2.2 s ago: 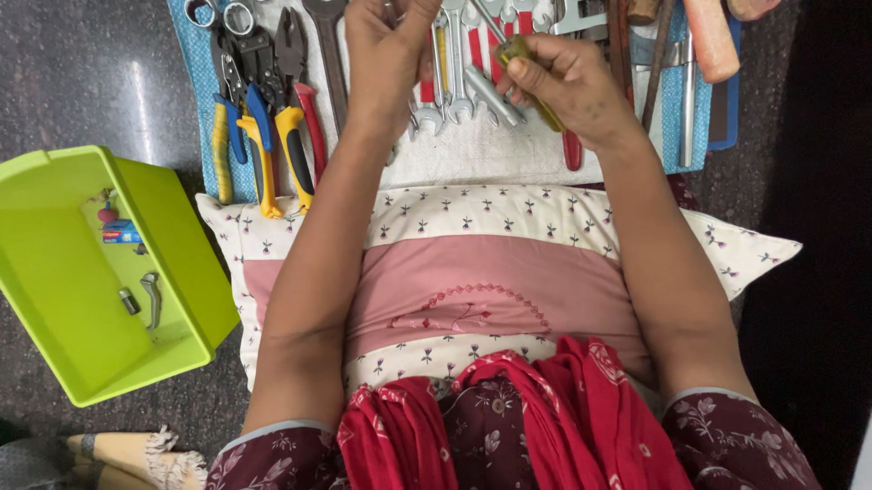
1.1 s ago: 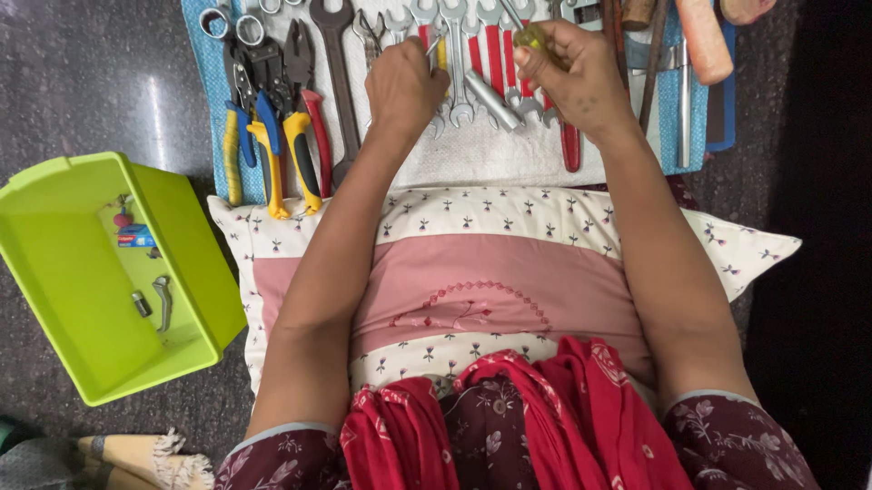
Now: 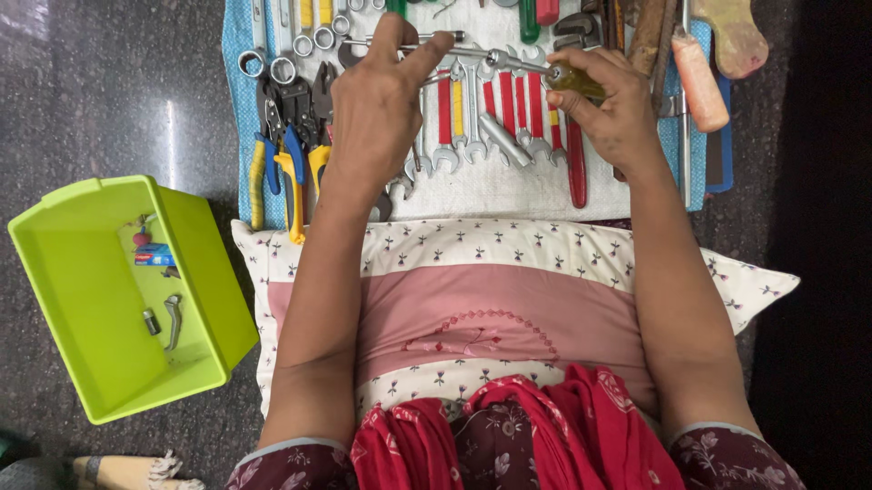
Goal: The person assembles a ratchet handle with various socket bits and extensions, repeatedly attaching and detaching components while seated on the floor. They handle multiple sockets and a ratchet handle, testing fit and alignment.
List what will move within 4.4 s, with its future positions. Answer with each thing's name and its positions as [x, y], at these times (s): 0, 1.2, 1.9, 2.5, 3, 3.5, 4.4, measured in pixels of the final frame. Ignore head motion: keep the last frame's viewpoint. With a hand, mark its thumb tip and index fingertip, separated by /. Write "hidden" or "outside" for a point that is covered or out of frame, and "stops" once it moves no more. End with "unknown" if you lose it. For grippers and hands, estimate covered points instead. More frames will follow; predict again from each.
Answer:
yellow-handled socket driver: [559, 75] [558, 100] [530, 102] [527, 104] [525, 108] [530, 105] [504, 112]
thin steel rod bit: [420, 48] [454, 82] [350, 13] [392, 29] [379, 20] [399, 23] [413, 16]
left hand: [396, 72]/[446, 30] [445, 104]/[478, 77] outside/[342, 2] [372, 10]/[376, 10] [363, 11]/[368, 9] [399, 16]/[401, 20] [401, 17]/[413, 10]
right hand: [543, 100]/[552, 60] [538, 126]/[536, 95] [526, 128]/[526, 90] [521, 130]/[524, 92] [519, 135]/[516, 94] [525, 128]/[526, 92] [504, 126]/[492, 117]

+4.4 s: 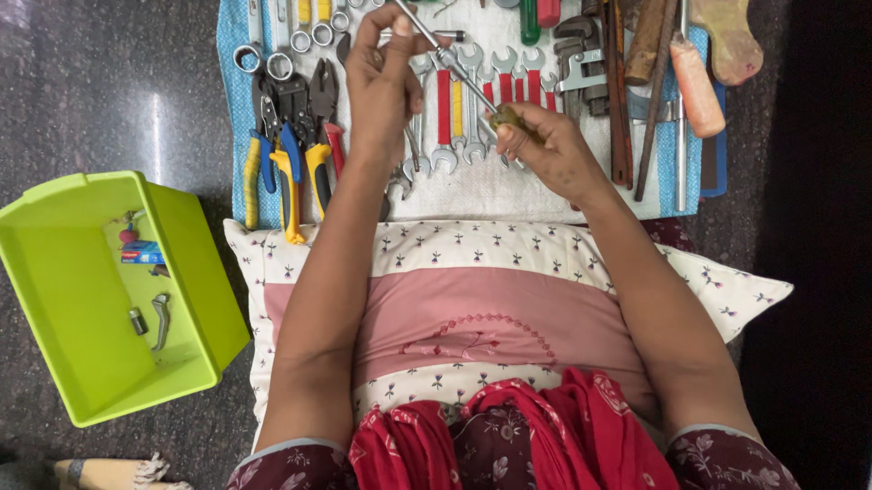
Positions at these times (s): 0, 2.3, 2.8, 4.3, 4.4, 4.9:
yellow-handled socket driver: [501, 117] [537, 88] [483, 106] [513, 110] [515, 113] [516, 119]
yellow-banded socket extension rod: [436, 35] hidden [474, 69] [501, 116] stops
thin steel rod bit: [416, 20] [499, 82] stops
left hand: [402, 21]/[413, 15] [423, 15]/[422, 32] [503, 39]/[503, 34] [513, 109]/[515, 104] [517, 115]/[518, 104] [526, 103]/[537, 110]
right hand: [502, 131]/[489, 122] [529, 91]/[518, 73] [470, 126]/[485, 86] [532, 96]/[546, 83] [538, 96]/[552, 83] [571, 80]/[568, 64]

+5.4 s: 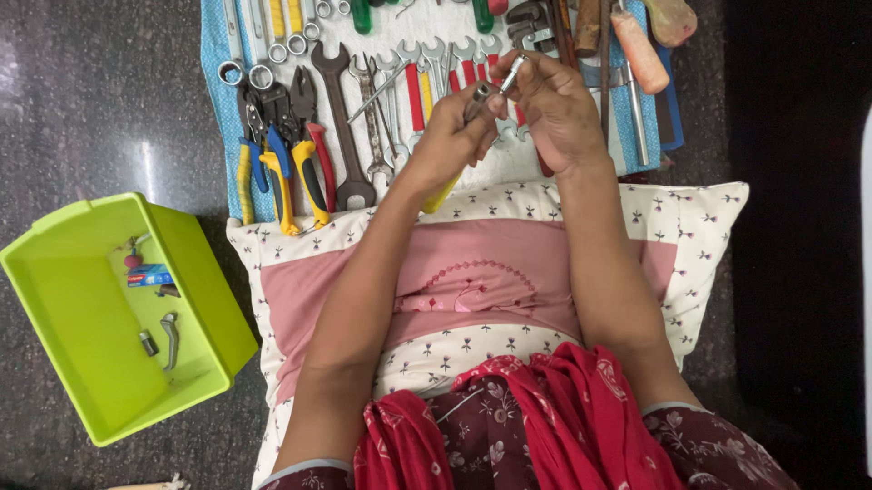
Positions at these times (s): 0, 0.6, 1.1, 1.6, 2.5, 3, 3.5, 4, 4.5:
yellow-handled socket driver: [474, 136] [462, 121] [471, 117] [457, 108] [442, 105] [439, 111] [441, 115] [447, 134] [455, 138]
yellow-banded socket extension rod: [476, 103] [469, 128] [481, 117] [466, 103] [469, 98] [589, 46] [578, 55] [582, 59] [573, 62]
left hand: [499, 98]/[503, 115] [493, 104]/[482, 103] [484, 120]/[488, 100] [467, 108]/[474, 79] [456, 100]/[462, 75] [476, 94]/[476, 86] [482, 102]/[479, 91] [489, 114]/[486, 113] [497, 112]/[494, 109]
right hand: [530, 71]/[503, 67] [509, 63]/[502, 59] [507, 66]/[510, 58] [561, 47]/[512, 51] [457, 117]/[461, 93] [670, 32]/[659, 6] [644, 36]/[635, 19] [640, 24]/[634, 20] [628, 23]/[613, 26]

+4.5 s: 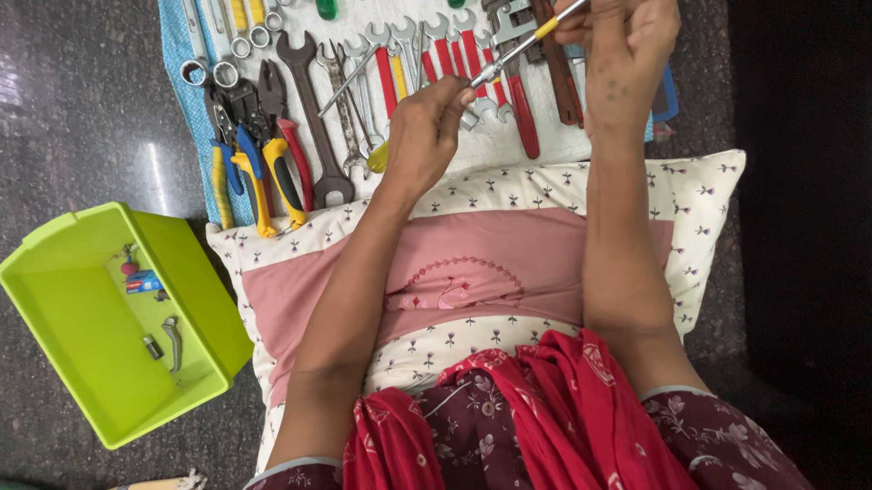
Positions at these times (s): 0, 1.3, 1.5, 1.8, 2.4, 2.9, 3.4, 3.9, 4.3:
yellow-handled socket driver: [429, 120] [414, 135] [414, 135] [418, 137] [413, 128] [430, 140] stops
yellow-banded socket extension rod: [548, 27] [519, 34] [512, 34] [505, 34] [509, 23] stops
left hand: [472, 89]/[469, 85] [476, 95]/[465, 65] [474, 92]/[465, 60] [471, 90]/[465, 60] [480, 77]/[467, 66] [465, 68]/[471, 81] [445, 58]/[458, 71] [425, 48]/[460, 60] [433, 55]/[469, 63]
right hand: outside [499, 41]/[500, 35] [491, 45]/[493, 38] [484, 49]/[486, 41] [494, 31]/[494, 29] [490, 35]/[490, 35] [498, 29]/[496, 27] stops

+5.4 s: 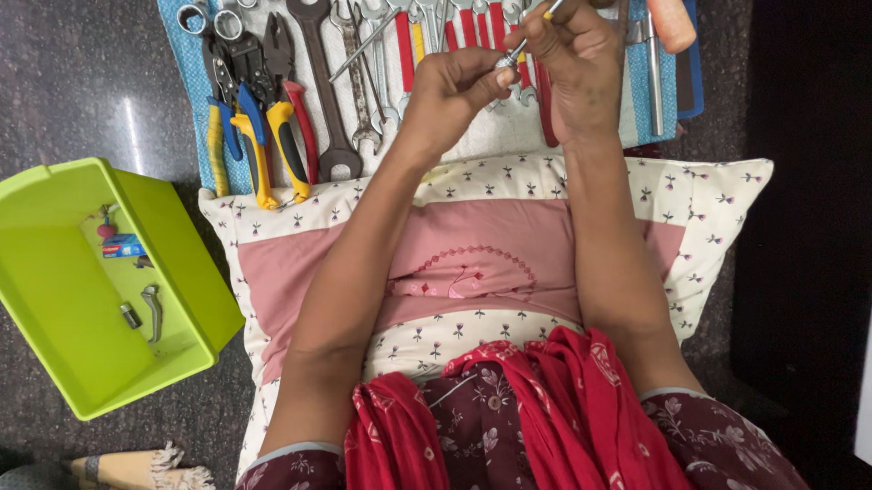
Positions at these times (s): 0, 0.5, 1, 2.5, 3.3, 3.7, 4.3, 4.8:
yellow-handled socket driver: [461, 122] [406, 107] [321, 55] [358, 109] [378, 128] [384, 130] [398, 143] [390, 129]
yellow-banded socket extension rod: [549, 14] [478, 24] hidden outside outside outside [564, 2] [554, 1]
silver deep socket: hidden [478, 94] [466, 76] hidden [538, 46] stops
left hand: [513, 73]/[516, 67] [469, 48]/[465, 29] outside/[354, 39] [448, 21]/[420, 44] [471, 45]/outside [478, 54]/[478, 15] [506, 67]/[511, 22] [502, 54]/[496, 28]
right hand: [533, 25]/[534, 29] [518, 20]/[508, 17] [468, 85]/[463, 52] [458, 30]/[444, 15] outside outside outside outside

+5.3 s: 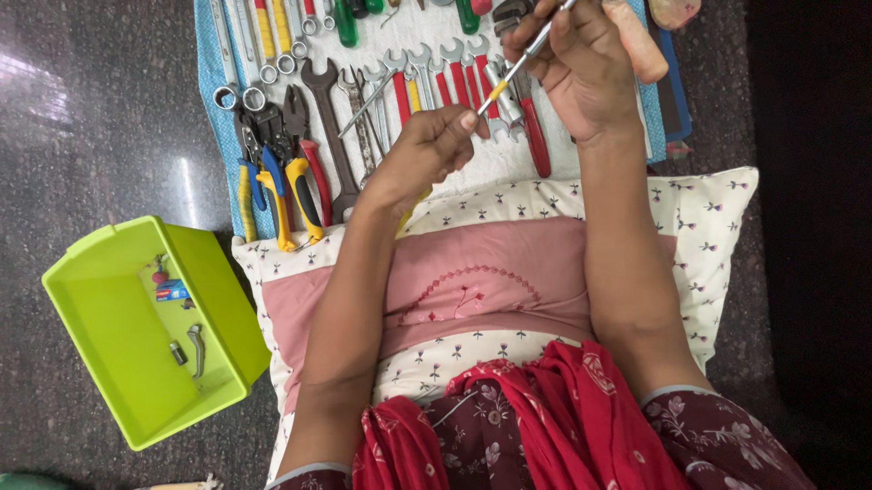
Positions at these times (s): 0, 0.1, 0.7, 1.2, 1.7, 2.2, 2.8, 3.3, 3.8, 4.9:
yellow-handled socket driver: [429, 170] [438, 156] [475, 143] [471, 115] [405, 78] [447, 70] [403, 141] [419, 157] [415, 150] [435, 122]
yellow-banded socket extension rod: [504, 84] [503, 74] [585, 42] [594, 24] outside outside [271, 134] [296, 124] [329, 96] [356, 34]
left hand: [472, 111]/[484, 138] [477, 104]/[486, 127] [494, 157]/[488, 128] [469, 129]/[454, 118] [429, 72]/[429, 95] [418, 76]/[414, 82] [138, 129]/[193, 133] [183, 90]/[222, 108] [281, 74]/[316, 93] [322, 48]/[361, 20]
right hand: [562, 15]/[541, 14] [562, 5]/[544, 10] outside outside [456, 79]/[446, 62] [444, 99]/[434, 67] [403, 154]/[397, 123] [413, 171]/[427, 174] [413, 160]/[412, 172] [442, 118]/[434, 150]

